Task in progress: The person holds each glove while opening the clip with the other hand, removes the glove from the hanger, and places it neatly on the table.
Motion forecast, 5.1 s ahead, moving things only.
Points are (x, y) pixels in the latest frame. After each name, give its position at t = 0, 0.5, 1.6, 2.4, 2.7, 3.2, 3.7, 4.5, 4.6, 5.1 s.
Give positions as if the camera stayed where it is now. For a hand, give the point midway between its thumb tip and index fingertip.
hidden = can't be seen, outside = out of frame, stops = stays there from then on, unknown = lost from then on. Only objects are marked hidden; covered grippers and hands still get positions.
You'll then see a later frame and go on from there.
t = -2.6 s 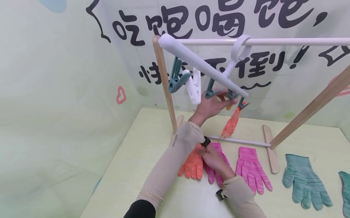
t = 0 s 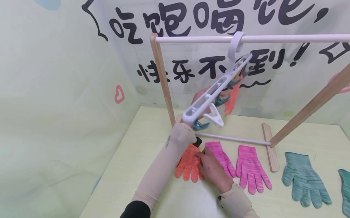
orange knit glove: (190, 162) (191, 159) (185, 156) stops
white clip hanger: (221, 85) (218, 77) (221, 75) stops
left hand: (218, 96) (192, 96) (167, 100) (168, 102) (168, 102) (168, 102) (168, 102) (168, 102) (168, 102) (168, 106)
right hand: (191, 159) (192, 159) (196, 154) (222, 139) (233, 130) (247, 108) (255, 80) (250, 77) (249, 78) (249, 80)

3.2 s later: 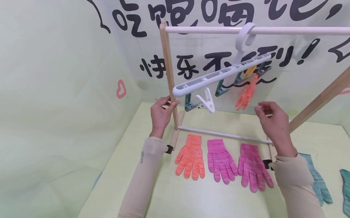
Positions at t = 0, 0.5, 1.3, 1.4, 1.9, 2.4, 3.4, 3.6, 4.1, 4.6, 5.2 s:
orange knit glove: (247, 94) (247, 94) (247, 94) (247, 94) (247, 94) (247, 94) (249, 91) (250, 89) (251, 93) (245, 102) (239, 109)
white clip hanger: (227, 73) (227, 73) (227, 73) (227, 73) (227, 73) (227, 73) (227, 73) (227, 73) (225, 73) (217, 68) (215, 63)
left hand: (171, 98) (171, 98) (172, 99) (172, 98) (171, 102) (181, 108) (241, 89) (246, 88) (245, 92) (238, 102) (231, 112)
right hand: (252, 106) (262, 78) (256, 74) (256, 76) (256, 77) (258, 80) (256, 83) (256, 83) (256, 84) (251, 82) (241, 92)

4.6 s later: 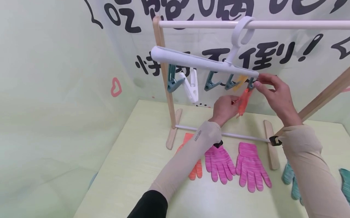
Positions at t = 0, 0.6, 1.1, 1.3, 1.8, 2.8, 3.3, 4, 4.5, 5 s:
orange knit glove: (244, 102) (237, 109) (239, 111) (237, 113) (222, 114) (195, 127) (174, 129) (161, 141) (152, 149) hidden
white clip hanger: (214, 66) (212, 60) (212, 59) (212, 61) (214, 60) (234, 67) stops
left hand: (236, 100) (230, 111) (231, 110) (228, 112) (212, 111) (187, 118) (167, 124) (151, 135) (145, 141) unknown
right hand: (251, 80) (240, 90) (239, 89) (241, 87) (243, 85) (245, 87) (249, 93) (249, 102) (252, 108) unknown

